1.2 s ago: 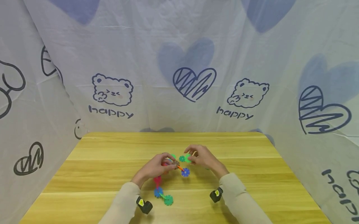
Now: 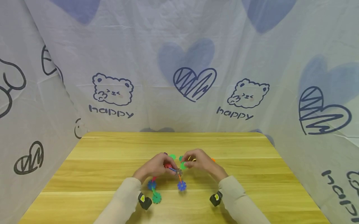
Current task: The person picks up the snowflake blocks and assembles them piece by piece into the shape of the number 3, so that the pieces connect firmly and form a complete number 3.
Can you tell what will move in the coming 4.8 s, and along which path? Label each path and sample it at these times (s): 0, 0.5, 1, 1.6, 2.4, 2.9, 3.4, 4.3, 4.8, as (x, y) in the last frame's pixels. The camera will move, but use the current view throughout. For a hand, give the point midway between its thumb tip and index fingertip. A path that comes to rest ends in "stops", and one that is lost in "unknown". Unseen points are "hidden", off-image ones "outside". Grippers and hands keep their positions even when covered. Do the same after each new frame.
light green snowflake block: (183, 166) (182, 168) (181, 170) (179, 171) (180, 170) (174, 169) stops
orange snowflake block: (213, 160) (213, 160) (213, 160) (213, 160) (213, 160) (212, 161) (212, 161) (211, 161) (200, 158)
right hand: (181, 161) (181, 164) (181, 166) (179, 167) (178, 167) (196, 151) (206, 156) (207, 157) (196, 154)

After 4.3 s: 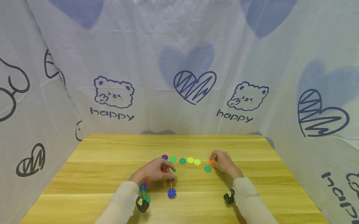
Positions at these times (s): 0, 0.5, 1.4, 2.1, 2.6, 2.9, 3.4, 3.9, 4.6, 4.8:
multicolored snowflake block chain: (164, 170) (165, 171) (165, 171) (165, 170) (165, 170) (165, 170) (165, 170) (165, 171) (170, 183) (170, 183)
orange snowflake block: (211, 163) (200, 161) (187, 164) (184, 166) (183, 166) (181, 167) (180, 167) (179, 167) stops
right hand: (207, 160) (196, 157) (185, 159) (180, 161) (179, 161) (179, 161) (178, 161) stops

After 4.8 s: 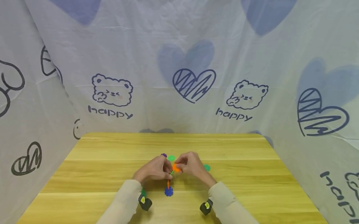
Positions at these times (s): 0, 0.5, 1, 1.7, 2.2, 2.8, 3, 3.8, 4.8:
multicolored snowflake block chain: (168, 181) (168, 180) (166, 181) (162, 181) (162, 181) (162, 181) (163, 181) (163, 181) (159, 181)
orange snowflake block: (176, 167) (176, 167) (175, 168) (172, 167) stops
teal green snowflake block: (207, 167) (207, 167) (207, 167) (207, 167) (204, 166) (182, 166) (180, 165) (177, 165) (174, 166)
left hand: (172, 173) (172, 172) (173, 168) (170, 166) stops
right hand: (175, 162) (175, 162) (175, 162) (198, 159) (199, 165) (179, 163) (177, 163) (175, 163) (173, 165)

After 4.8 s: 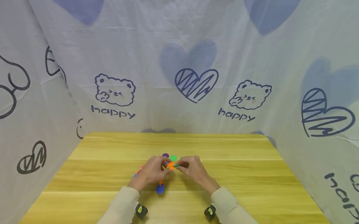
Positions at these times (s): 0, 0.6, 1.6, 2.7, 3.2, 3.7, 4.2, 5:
multicolored snowflake block chain: (161, 181) (160, 179) (149, 175) (153, 176) (155, 178) (156, 179) (157, 180) (157, 182)
orange snowflake block: (171, 166) (168, 164) (154, 160) (158, 162) (161, 164) (162, 165) stops
teal green snowflake block: (176, 166) (174, 163) (159, 159) (164, 160) (167, 164) (168, 165) stops
orange snowflake block: hidden hidden (164, 171) (172, 165) (175, 163) (175, 163) (175, 163) (177, 165)
left hand: (171, 164) (170, 163) (158, 159) (163, 160) (166, 162) (167, 163) (168, 163) (170, 164)
right hand: (175, 164) (183, 157) (165, 167) (171, 161) (173, 157) (174, 157) (174, 157) (175, 160)

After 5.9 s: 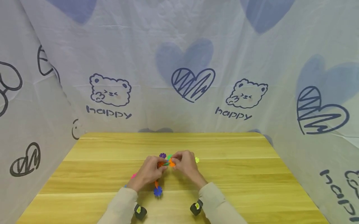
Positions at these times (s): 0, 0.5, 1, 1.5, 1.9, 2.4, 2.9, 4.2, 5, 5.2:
multicolored snowflake block chain: (156, 182) (155, 180) (150, 180) (149, 180) (148, 180) (149, 179) (151, 180) (152, 182) (149, 183) (149, 183)
light green snowflake block: hidden hidden (155, 177) (156, 176) (157, 175) (160, 175) (162, 175) (165, 177) (161, 176) (161, 176)
orange snowflake block: (160, 164) (159, 165) (159, 173) (160, 172) (161, 171) (163, 170) (165, 169) (166, 170) (162, 169) (162, 169)
lime yellow snowflake block: (197, 160) (196, 160) (195, 159) (196, 161) (193, 161) (185, 160) (181, 159) (179, 160) (175, 158) (174, 158)
left hand: (168, 163) (167, 161) (167, 162) (169, 161) (169, 159) (171, 157) (171, 156) (173, 158) (168, 156) (168, 156)
right hand: (171, 158) (178, 153) (192, 156) (193, 159) (191, 158) (185, 156) (180, 157) (179, 161) (184, 154) (185, 154)

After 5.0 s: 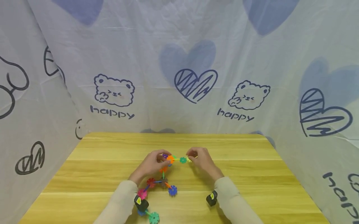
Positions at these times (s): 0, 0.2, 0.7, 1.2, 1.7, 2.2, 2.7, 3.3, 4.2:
multicolored snowflake block chain: (151, 183) (151, 183) (154, 185) (157, 187) (160, 189) (160, 189) (159, 190) (159, 192) (157, 193)
lime yellow snowflake block: (190, 159) (190, 159) (190, 159) (191, 161) (190, 160) (182, 155) (181, 156) (180, 157) (179, 160)
right hand: (186, 154) (187, 155) (186, 157) (187, 159) (186, 153) (180, 151) (179, 151) (178, 152) (178, 155)

